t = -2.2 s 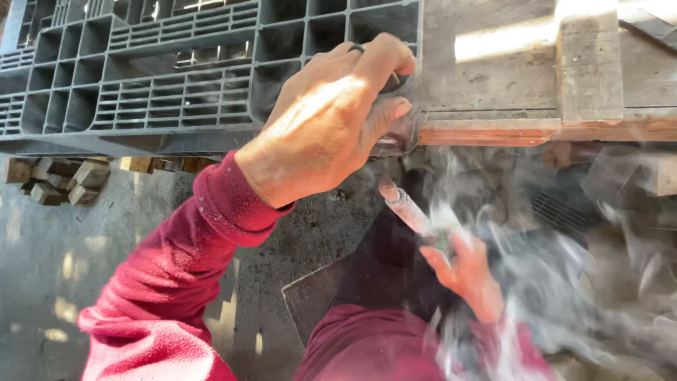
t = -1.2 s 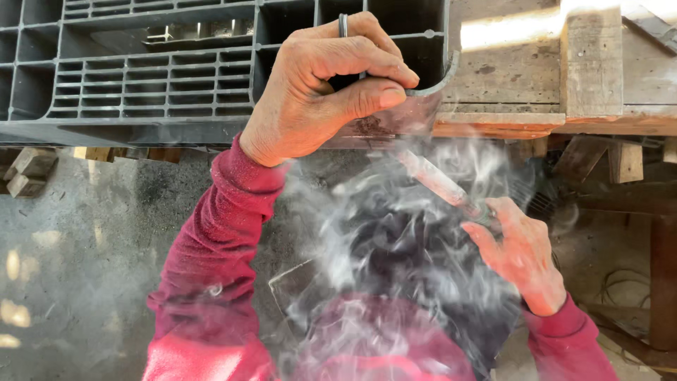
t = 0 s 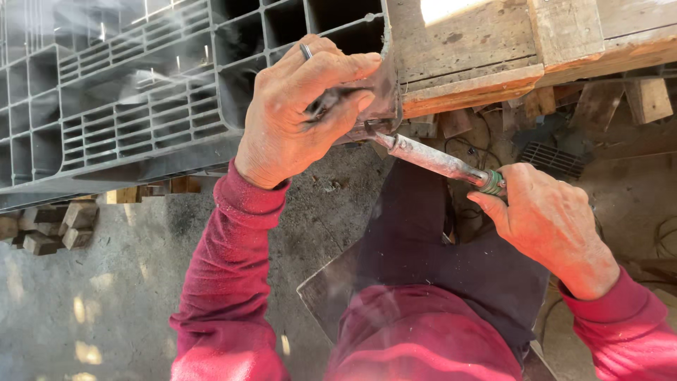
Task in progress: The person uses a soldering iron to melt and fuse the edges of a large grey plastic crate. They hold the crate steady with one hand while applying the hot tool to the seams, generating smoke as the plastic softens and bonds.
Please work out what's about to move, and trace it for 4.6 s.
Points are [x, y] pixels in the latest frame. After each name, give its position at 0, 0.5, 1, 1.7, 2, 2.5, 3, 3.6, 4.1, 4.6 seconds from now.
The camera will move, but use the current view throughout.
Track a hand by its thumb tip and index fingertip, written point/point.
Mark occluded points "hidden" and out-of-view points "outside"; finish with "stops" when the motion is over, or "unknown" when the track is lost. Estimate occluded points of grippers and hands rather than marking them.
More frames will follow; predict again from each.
soldering iron with green grip: [465, 174] [465, 173] [475, 168] [465, 160] [468, 157] [468, 150] [471, 149] [475, 154] [479, 153] [484, 147]
left hand: [368, 97]/[366, 66] [367, 102]/[368, 50] [372, 95]/[362, 63] [371, 97]/[363, 60] [386, 89]/[366, 42] [377, 78]/[373, 30] [372, 69]/[361, 37] [383, 76]/[371, 30] [387, 78]/[387, 7] [399, 46]/outside
right hand: [476, 198]/[509, 185] [474, 198]/[505, 184] [486, 192]/[517, 179] [475, 183]/[502, 162] [475, 180]/[503, 163] [476, 178]/[503, 161] [474, 177]/[502, 158] [480, 181]/[504, 164] [478, 177]/[507, 161] [478, 174]/[513, 161]

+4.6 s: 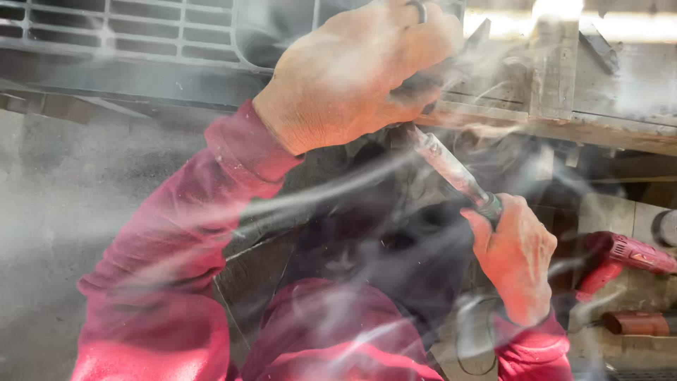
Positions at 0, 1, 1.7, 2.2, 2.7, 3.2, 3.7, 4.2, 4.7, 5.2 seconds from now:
soldering iron with green grip: [471, 188] [459, 185] [420, 220] [402, 228] [401, 237] [388, 241] [391, 245] [376, 245] [366, 246] [361, 248]
left hand: [427, 92]/[443, 38] [410, 101]/[403, 68] [407, 105]/[397, 59] [403, 110]/[397, 77] [403, 111]/[396, 86] [395, 112]/[397, 86] [399, 105]/[401, 81] [406, 107]/[407, 81] [410, 112]/[403, 94] [407, 122]/[402, 104]
right hand: [464, 212]/[495, 204] [463, 211]/[483, 196] [441, 247]/[409, 252] [437, 250]/[397, 273] [425, 260]/[388, 284] [406, 265]/[365, 292] [407, 264]/[371, 299] [346, 295]/[345, 297] [329, 292]/[328, 296] [323, 294]/[322, 295]

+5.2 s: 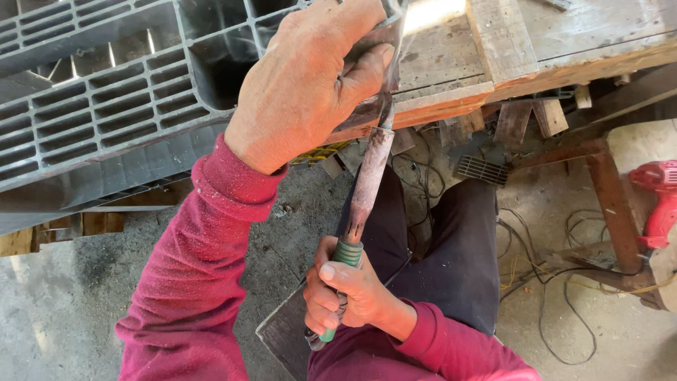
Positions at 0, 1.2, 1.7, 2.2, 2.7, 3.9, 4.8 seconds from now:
soldering iron with green grip: [358, 215] [364, 218] [361, 207] [378, 202] [374, 209] [382, 205] [401, 199]
left hand: [373, 60]/[364, 42] [375, 33]/[362, 30] [375, 19]/[365, 30] [378, 38]/[364, 13] [378, 47]/[355, 38] [400, 51]/[379, 40] [457, 45]/[431, 23]
right hand: [328, 268]/[327, 271] [344, 266]/[342, 267] [340, 252]/[339, 254] [364, 247]/[357, 250] [355, 259]/[352, 268] [369, 257]/[367, 260] [382, 259]/[374, 264]

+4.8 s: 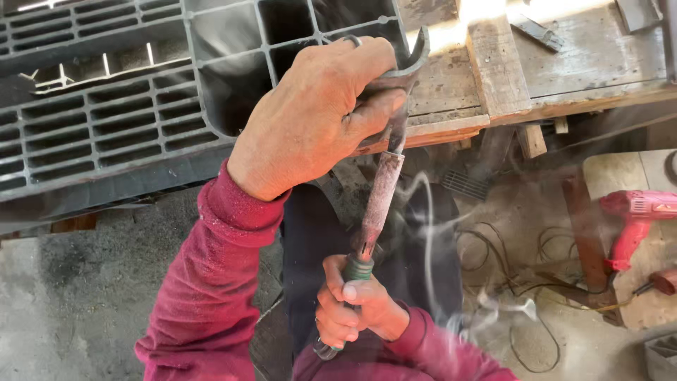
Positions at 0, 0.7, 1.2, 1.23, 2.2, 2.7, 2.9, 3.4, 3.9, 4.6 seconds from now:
soldering iron with green grip: [370, 231] [406, 206] [415, 211] [414, 211] [415, 177] [420, 185] [421, 187] [425, 167] [415, 174] [384, 169]
left hand: [398, 102]/[374, 84] [396, 101]/[383, 82] [318, 159]/[297, 87] [315, 160]/[298, 90] [340, 106]/[330, 21] [379, 68]/[363, 46] [382, 84]/[360, 72] [427, 28]/outside [486, 20]/[470, 2] [467, 34]/[457, 12]
right hand: [350, 290]/[345, 294] [399, 248]/[407, 230] [424, 263]/[427, 220] [425, 263]/[425, 220] [415, 230]/[418, 198] [434, 196]/[422, 196] [432, 190]/[426, 184] [418, 219]/[414, 194] [409, 236]/[404, 199] [366, 228]/[366, 198]

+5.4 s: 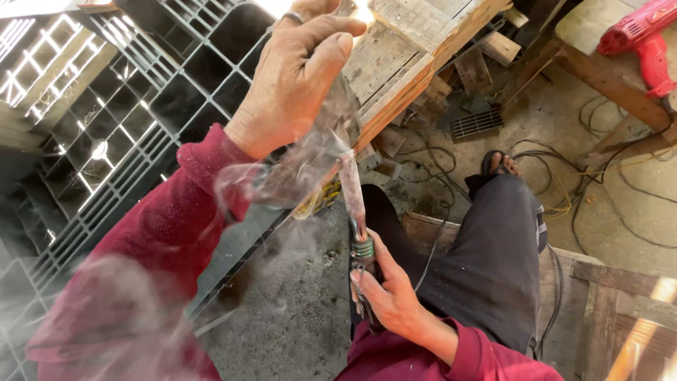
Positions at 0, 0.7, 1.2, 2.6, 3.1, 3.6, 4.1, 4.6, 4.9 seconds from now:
soldering iron with green grip: [358, 219] [354, 215] [352, 218] [390, 220] [409, 200] [410, 186] [392, 212] [369, 212] [351, 224]
left hand: [344, 44]/[360, 26] [360, 40]/[376, 18] [357, 37]/[372, 16] [351, 55]/[372, 34] [353, 57]/[378, 33] [340, 67]/[364, 41] [332, 63]/[354, 46] [333, 44]/[347, 15] [325, 41]/[337, 10]
right hand: [355, 274]/[361, 228] [349, 271]/[350, 226] [354, 275]/[345, 231] [412, 272]/[392, 235] [436, 251]/[412, 215] [439, 235]/[420, 197] [409, 261]/[392, 223] [380, 272]/[364, 239] [357, 286]/[346, 248]

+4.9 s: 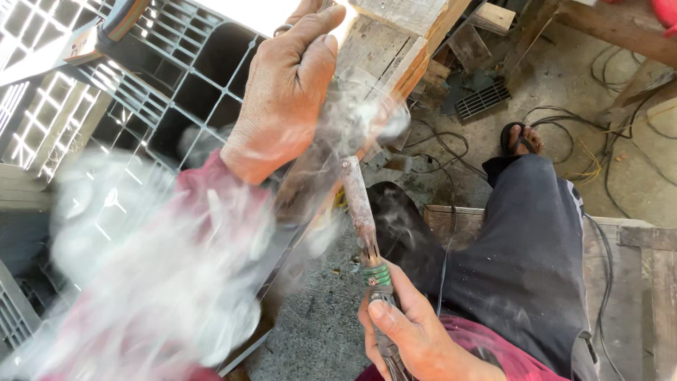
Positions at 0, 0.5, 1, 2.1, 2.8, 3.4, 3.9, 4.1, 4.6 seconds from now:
soldering iron with green grip: [366, 235] [375, 226] [382, 219] [388, 196] [390, 204] [384, 199] [388, 201] [385, 195] [389, 194]
left hand: [328, 44]/[339, 8] [328, 37]/[341, 6] [330, 51]/[346, 5] [261, 173]/[258, 154] [297, 142]/[294, 131] [307, 140]/[305, 136] [299, 141]/[296, 139] [298, 141]/[295, 138] [302, 141]/[300, 137]
right hand: [377, 304]/[362, 260] [375, 297]/[371, 259] [389, 261]/[393, 216] [406, 230]/[398, 188] [405, 238]/[398, 198] [397, 235]/[396, 190] [399, 235]/[400, 191] [399, 231]/[402, 186] [399, 231]/[406, 187]

